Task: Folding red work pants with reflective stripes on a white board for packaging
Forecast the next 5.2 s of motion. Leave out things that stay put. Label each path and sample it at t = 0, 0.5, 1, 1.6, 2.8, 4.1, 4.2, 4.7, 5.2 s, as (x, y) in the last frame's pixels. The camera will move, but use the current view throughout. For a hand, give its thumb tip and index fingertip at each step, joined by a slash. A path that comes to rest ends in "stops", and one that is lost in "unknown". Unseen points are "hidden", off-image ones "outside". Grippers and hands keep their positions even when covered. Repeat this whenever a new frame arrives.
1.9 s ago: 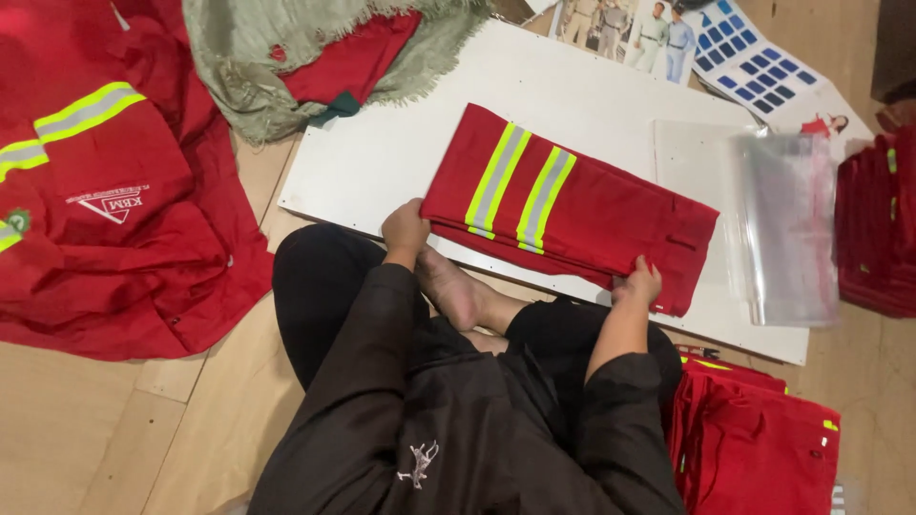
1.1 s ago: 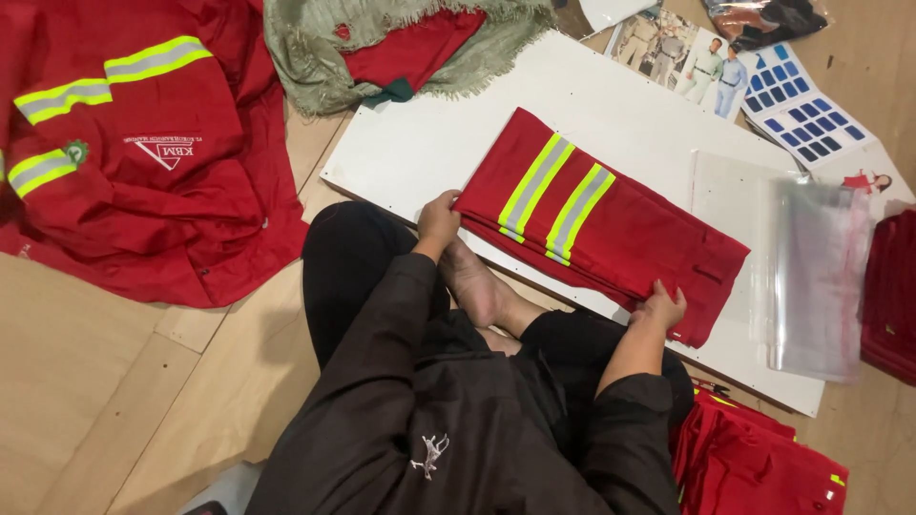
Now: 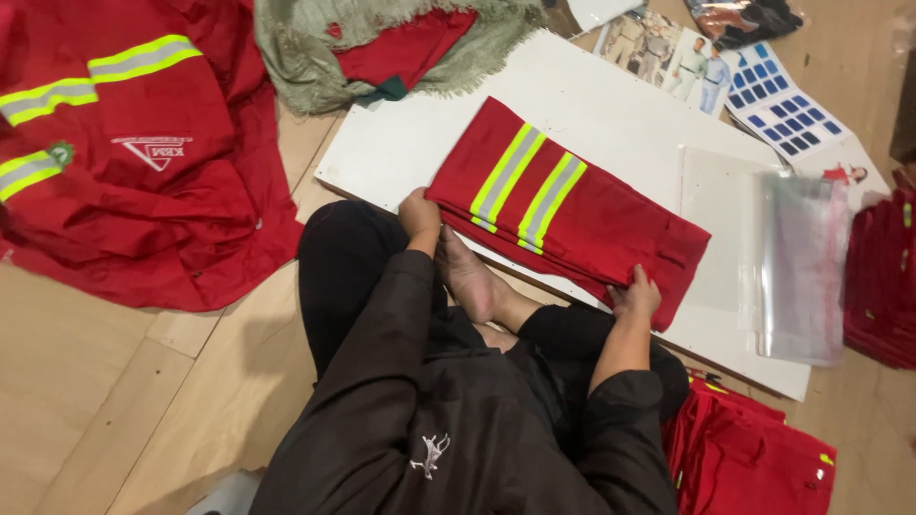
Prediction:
red work pants with reflective stripes: (567, 212) (574, 215) (570, 211) (570, 206) (554, 213) (555, 219) (555, 221) (553, 221) (554, 228)
left hand: (424, 197)/(432, 190) (432, 205)/(432, 198) (429, 204)/(434, 191) (417, 195)/(426, 185) (496, 228)/(489, 195) (516, 186)/(510, 143) (516, 183)/(509, 142) (517, 183)/(507, 140) (505, 161)/(494, 126)
right hand: (645, 261)/(656, 274) (655, 278)/(667, 289) (643, 275)/(657, 279) (638, 267)/(643, 273) (569, 230)/(604, 226) (513, 173)/(541, 153) (532, 176)/(567, 161) (609, 205)/(644, 202) (610, 213)/(643, 209)

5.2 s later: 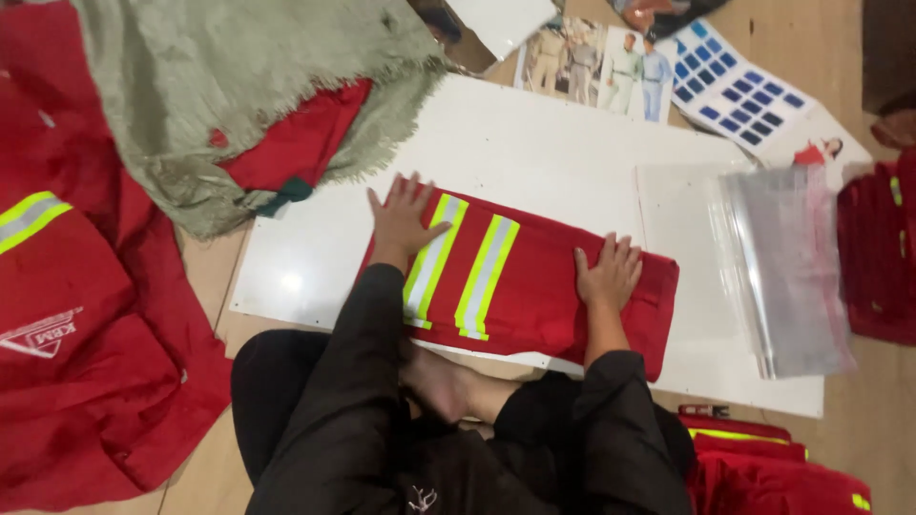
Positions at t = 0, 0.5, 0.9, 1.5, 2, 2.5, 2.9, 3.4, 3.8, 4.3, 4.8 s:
red work pants with reflective stripes: (521, 280) (519, 281) (520, 280) (515, 275) (507, 274) (519, 270) (450, 215) (458, 226) (460, 221) (537, 237) (546, 247)
left hand: (451, 223)/(432, 185) (453, 226)/(430, 187) (453, 221)/(430, 183) (573, 251)/(553, 209) (580, 262)/(557, 217) (558, 344)/(520, 269) (519, 292)/(489, 286) (498, 283)/(484, 277) (450, 245)/(430, 242) (595, 317)/(605, 305) (566, 325)/(559, 284)
right hand: (577, 250)/(611, 236) (484, 257)/(507, 225) (616, 258)/(649, 244) (637, 316)/(661, 312) (622, 331)/(632, 324) (650, 305)/(668, 275) (451, 251)/(459, 198) (511, 272)/(514, 252) (508, 271)/(522, 245) (614, 268)/(636, 262) (658, 299)/(658, 300)

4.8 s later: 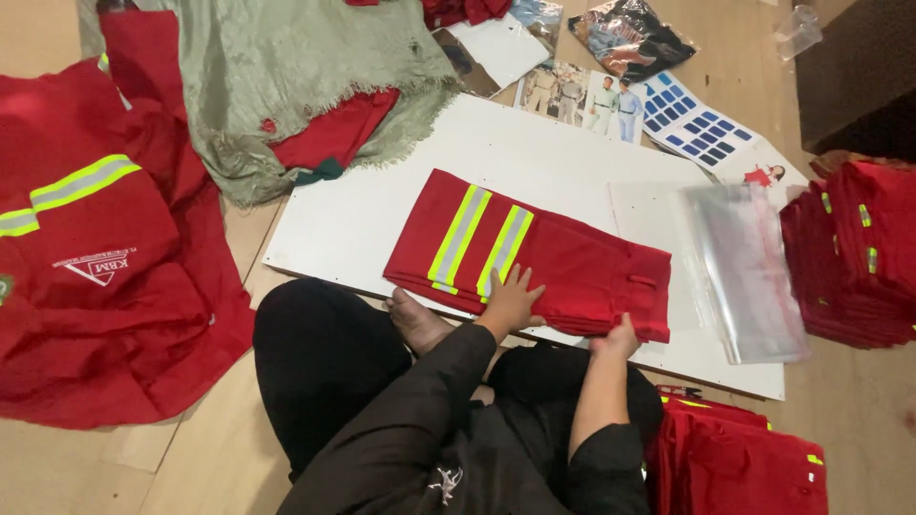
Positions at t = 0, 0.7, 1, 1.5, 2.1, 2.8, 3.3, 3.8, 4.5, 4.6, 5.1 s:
red work pants with reflective stripes: (532, 257) (530, 261) (531, 258) (500, 253) (482, 290) (473, 289) (474, 290) (450, 275) (427, 261) stops
left hand: (547, 322)/(542, 287) (580, 317)/(571, 297) (548, 265)/(545, 273) (297, 202)/(303, 205) (245, 255)/(236, 256) (255, 267)/(240, 254) (249, 269)/(230, 255) (426, 277)/(441, 279) (457, 293)/(453, 277) (458, 291)/(457, 277) (463, 319)/(467, 306)
right hand: (632, 313)/(634, 317) (635, 316)/(625, 308) (635, 309)/(627, 305) (644, 300)/(655, 306) (682, 354)/(682, 367) (691, 374)/(685, 371) (707, 372)/(702, 371) (516, 326)/(510, 318) (548, 303)/(550, 308) (560, 305)/(564, 305) (496, 309)/(501, 297)

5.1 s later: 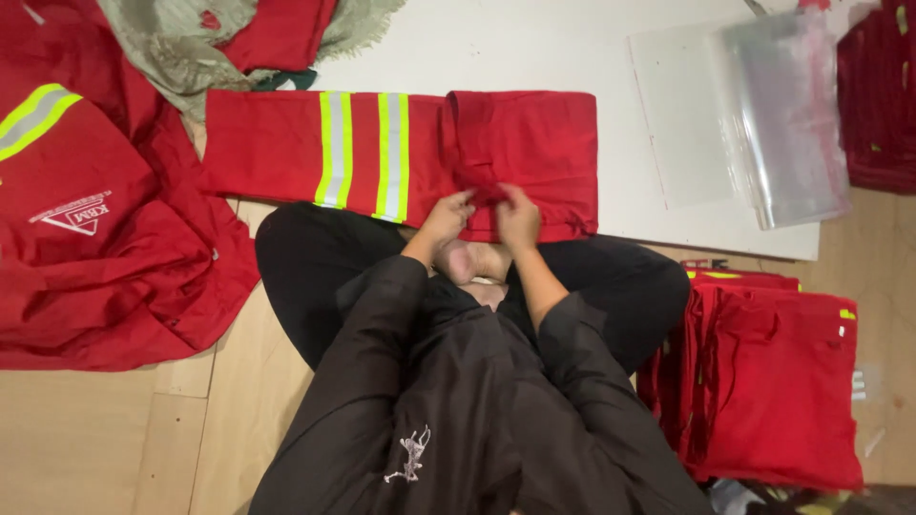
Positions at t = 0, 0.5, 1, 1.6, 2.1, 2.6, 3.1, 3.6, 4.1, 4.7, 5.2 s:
red work pants with reflective stripes: (421, 157) (420, 159) (415, 160) (417, 162) (417, 164) (467, 173) (480, 184) (480, 179) (477, 172) stops
left hand: (471, 216)/(473, 202) (476, 210)/(457, 169) (448, 183)/(437, 156) (457, 184)/(437, 169) (460, 205)/(454, 172) (456, 203)/(447, 181) (457, 209)/(449, 187) (456, 204)/(447, 183) (451, 200)/(444, 178) (459, 210)/(451, 182) (480, 249)/(477, 202)
right hand: (504, 201)/(508, 187) (553, 177)/(557, 180) (539, 175)/(548, 177) (546, 180)/(558, 174) (481, 221)/(481, 186) (715, 153)/(697, 144) (719, 238)/(725, 247) (747, 237)/(752, 238) (740, 253)/(731, 250) (713, 200)/(692, 211) (700, 202)/(694, 206)

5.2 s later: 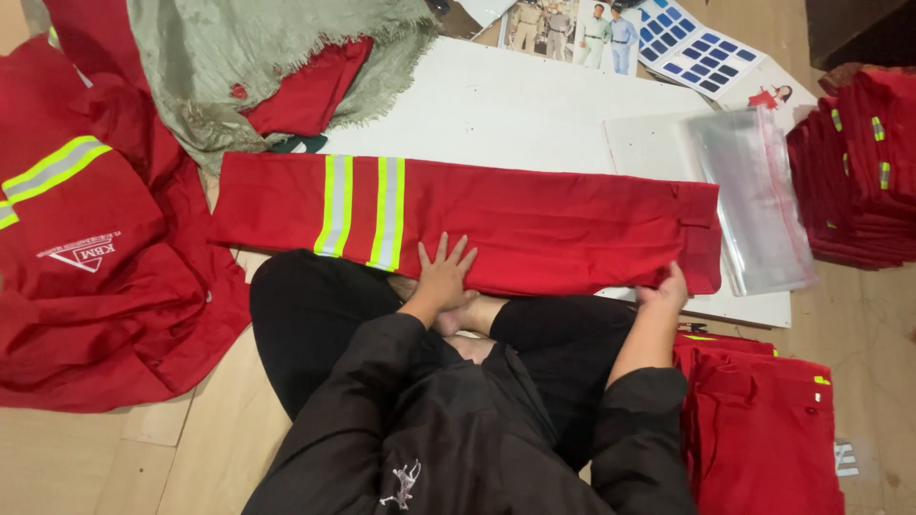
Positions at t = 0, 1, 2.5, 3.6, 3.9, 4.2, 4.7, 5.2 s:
red work pants with reflective stripes: (469, 223) (472, 216) (416, 207) (440, 208) (433, 210) (421, 206) (412, 199) (412, 203)
left hand: (475, 295)/(474, 252) (463, 285)/(470, 242) (442, 244)/(433, 208) (518, 277)/(520, 254) (507, 271)/(504, 265) (486, 254)/(490, 241) (448, 220)/(447, 219) (455, 231)/(439, 217)
right hand: (678, 259)/(673, 264) (683, 248)/(683, 245) (572, 234)/(566, 226) (639, 236)/(636, 226) (623, 230)/(621, 223) (556, 229)/(563, 219) (509, 243)/(515, 234) (546, 229)/(551, 236)

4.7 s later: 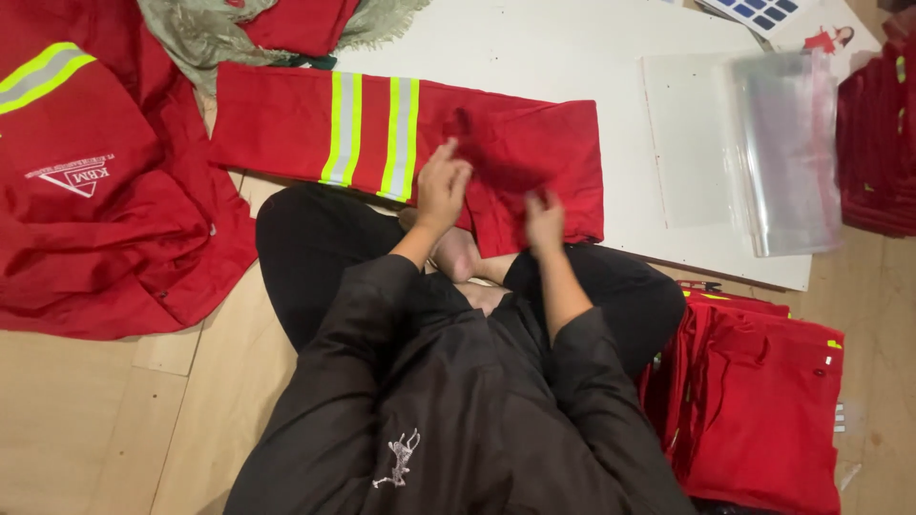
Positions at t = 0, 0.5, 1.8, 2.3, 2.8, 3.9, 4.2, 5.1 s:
red work pants with reflective stripes: (426, 149) (425, 152) (444, 151) (449, 147) (420, 157) (486, 170) (479, 173) (478, 168)
left hand: (466, 175)/(465, 173) (471, 185)/(454, 169) (483, 151)/(468, 141) (484, 133)/(473, 132) (412, 157)/(410, 163) (444, 184)/(438, 175) (453, 195)/(446, 180) (458, 201)/(454, 181)
right hand: (529, 202)/(535, 193) (569, 188)/(572, 196) (674, 155)/(646, 151) (702, 150)/(665, 145) (612, 173)/(574, 163) (751, 237)/(731, 230) (737, 264)/(727, 268) (738, 246)/(750, 253)

